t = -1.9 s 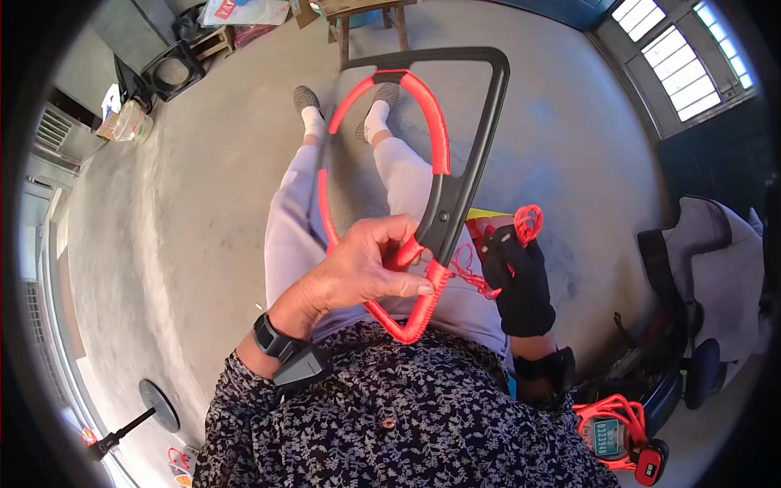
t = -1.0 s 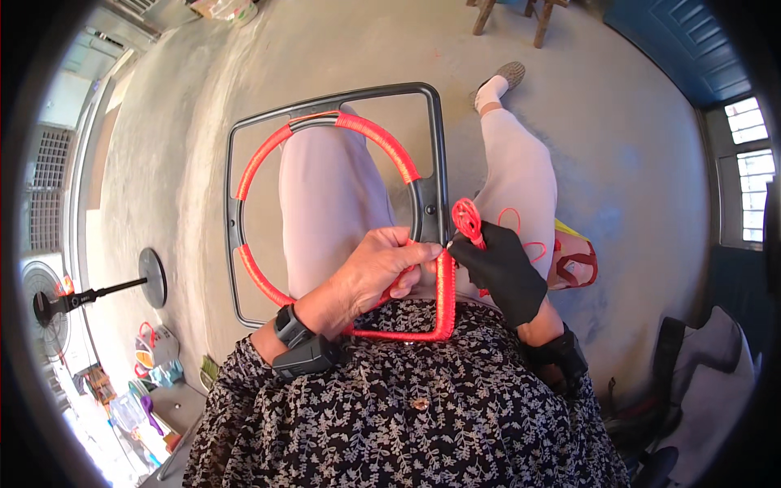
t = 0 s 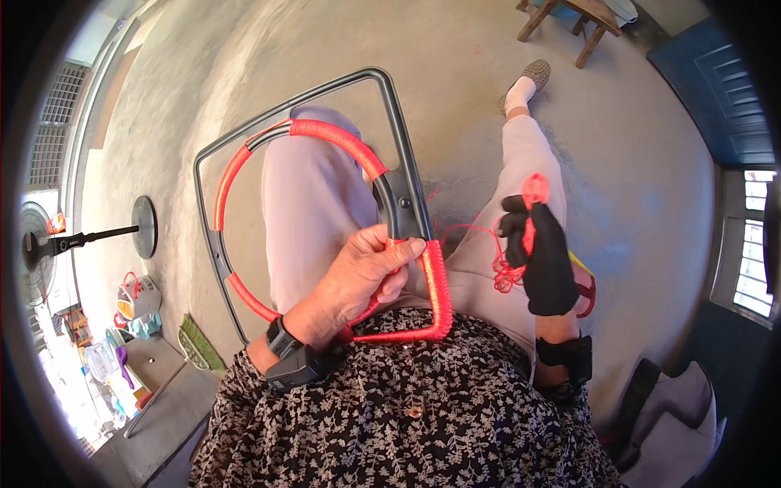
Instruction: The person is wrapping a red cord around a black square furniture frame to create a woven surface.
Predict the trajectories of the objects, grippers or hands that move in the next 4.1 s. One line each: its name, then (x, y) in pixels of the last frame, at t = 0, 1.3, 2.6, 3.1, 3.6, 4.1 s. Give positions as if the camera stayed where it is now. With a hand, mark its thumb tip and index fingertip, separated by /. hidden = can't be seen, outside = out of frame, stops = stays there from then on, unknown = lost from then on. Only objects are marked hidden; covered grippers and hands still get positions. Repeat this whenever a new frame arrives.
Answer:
black square frame with inner ring, partly wrapped in red: (320, 212) (338, 216) (344, 209) (335, 213) (335, 214) (347, 205)
bundle of red cord: (528, 220) (431, 214) (640, 260) (487, 227) (512, 228) (450, 243)
left hand: (417, 241)/(423, 248) (425, 230)/(432, 228) (445, 243)/(447, 236) (438, 242)/(437, 240) (436, 233)/(436, 227) (424, 231)/(432, 232)
right hand: (534, 203)/(508, 208) (475, 236)/(475, 214) (672, 240)/(660, 241) (479, 220)/(462, 213) (488, 235)/(490, 212) (437, 248)/(433, 243)

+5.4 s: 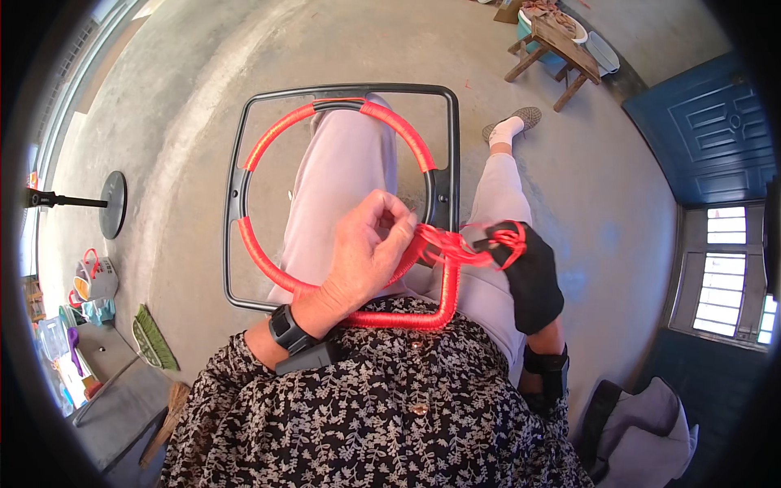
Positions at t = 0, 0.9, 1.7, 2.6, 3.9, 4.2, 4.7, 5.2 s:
bundle of red cord: (482, 246) (499, 246) (486, 236) (524, 231) (608, 287) (605, 279) (500, 237) (483, 272)
left hand: (410, 222)/(405, 219) (420, 231)/(424, 234) (426, 241)/(419, 233) (424, 215)/(431, 230) (428, 222)/(431, 225) (422, 222)/(427, 214) (429, 228)/(430, 229) (418, 218)/(425, 226)
right hand: (491, 247)/(493, 230) (499, 233)/(482, 221) (490, 218)/(482, 233) (535, 220)/(543, 226) (637, 275)/(632, 255) (633, 276)/(624, 264) (480, 237)/(467, 254) (486, 281)/(482, 273)

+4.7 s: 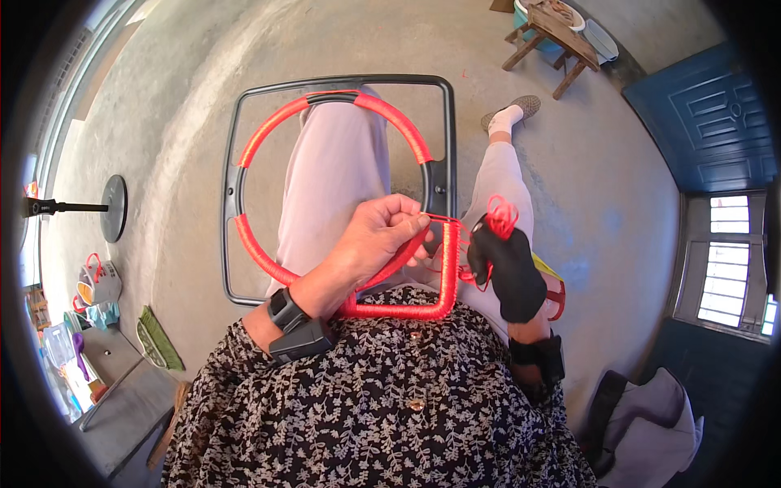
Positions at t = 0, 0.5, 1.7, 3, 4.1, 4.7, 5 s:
bundle of red cord: (498, 226) (482, 262) (574, 243) (494, 224) (449, 174) (427, 169) (423, 171)
left hand: (425, 218)/(426, 219) (414, 209)/(421, 217) (418, 212)/(413, 198) (423, 210)/(426, 220) (412, 192)/(424, 204) (409, 195)/(422, 202) (417, 203)/(429, 204)
right hand: (477, 227)/(465, 245) (485, 271)/(482, 264) (585, 237)/(580, 231) (519, 199)/(502, 208) (462, 205)/(462, 196) (460, 204)/(457, 190) (437, 212)/(427, 212)

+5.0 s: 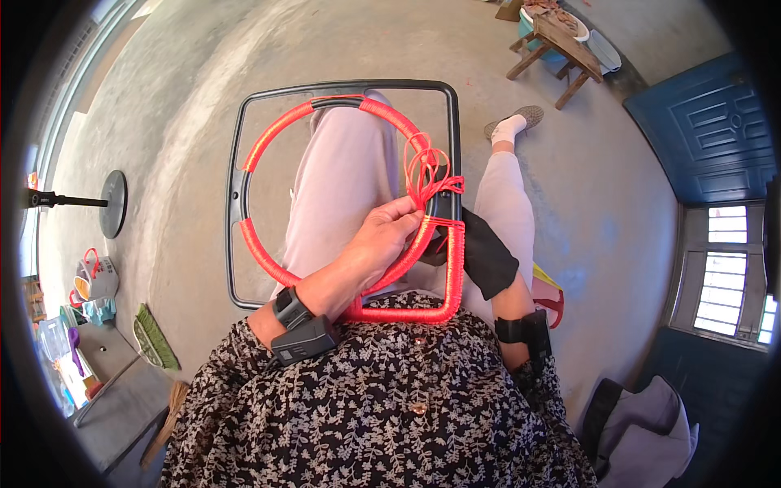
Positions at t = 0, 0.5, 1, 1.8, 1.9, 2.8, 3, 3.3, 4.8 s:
black square frame with inner ring, partly wrapped in red: (343, 200) (346, 198) (341, 202) (342, 202) (340, 203) (341, 202) (341, 201) (346, 203) (356, 179)
bundle of red cord: (430, 178) (479, 208) (570, 245) (516, 253) (526, 249) (533, 239) (556, 260) (564, 258) (529, 248)
right hand: (442, 219)/(432, 218) (487, 222)/(479, 215) (594, 233)/(575, 218) (509, 246)/(500, 249) (542, 231)/(525, 229) (562, 218)/(537, 216) (588, 237)/(571, 231) (594, 237)/(582, 229) (569, 227)/(555, 208)

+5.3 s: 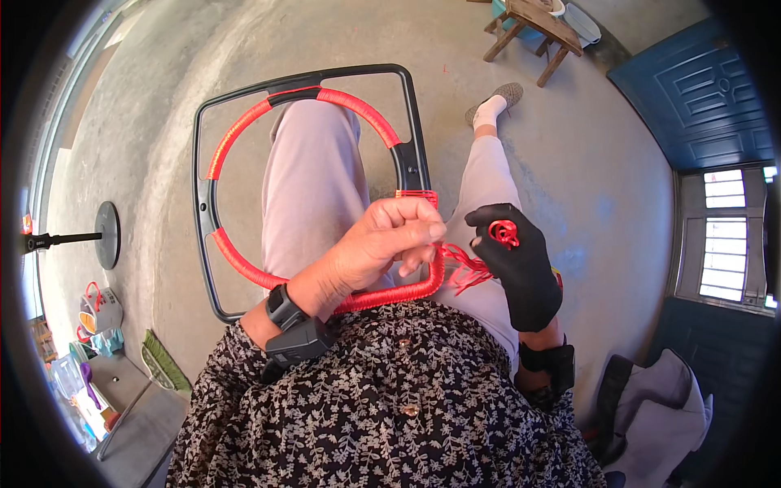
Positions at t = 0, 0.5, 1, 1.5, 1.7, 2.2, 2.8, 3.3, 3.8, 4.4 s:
bundle of red cord: (488, 246) (474, 249) (471, 249) (483, 238) (481, 238) (474, 237) (463, 242) (483, 243) (522, 246) (591, 268)
left hand: (437, 230)/(435, 238) (427, 216)/(432, 204) (436, 242)/(437, 240) (429, 216)/(429, 217) (424, 211)/(426, 214) (438, 239)/(431, 236) (435, 238)/(433, 242) (409, 205)/(413, 211) (419, 220)/(424, 220) (378, 206)/(382, 220)
right hand: (476, 241)/(473, 219) (459, 256)/(459, 246) (462, 243)/(462, 237) (486, 229)/(484, 210) (469, 240)/(474, 218) (467, 230)/(461, 229) (459, 229)/(455, 225) (493, 236)/(489, 213) (544, 222)/(538, 216) (599, 256)/(597, 246)

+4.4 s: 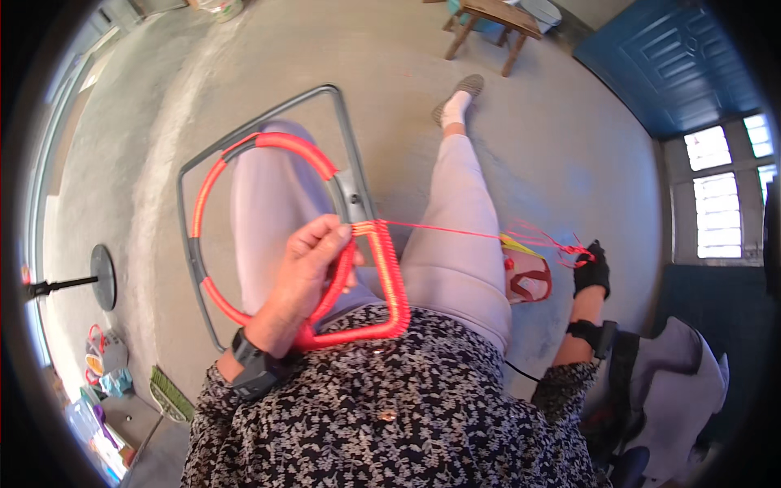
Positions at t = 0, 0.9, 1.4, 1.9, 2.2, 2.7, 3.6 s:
bundle of red cord: (578, 254) (386, 249) (404, 205) (577, 228) (497, 219) (454, 227) (423, 237)
left hand: (343, 222)/(350, 234) (367, 238)/(378, 236) (366, 231)/(359, 209) (362, 225)/(359, 211) (366, 225)/(369, 219) (360, 212)/(368, 219) (372, 244)/(373, 254)
right hand: (585, 240)/(581, 231) (385, 208)/(382, 195) (403, 210)/(403, 189) (563, 213)/(555, 209) (507, 208)/(496, 197) (452, 213)/(433, 213) (410, 240)/(406, 237)

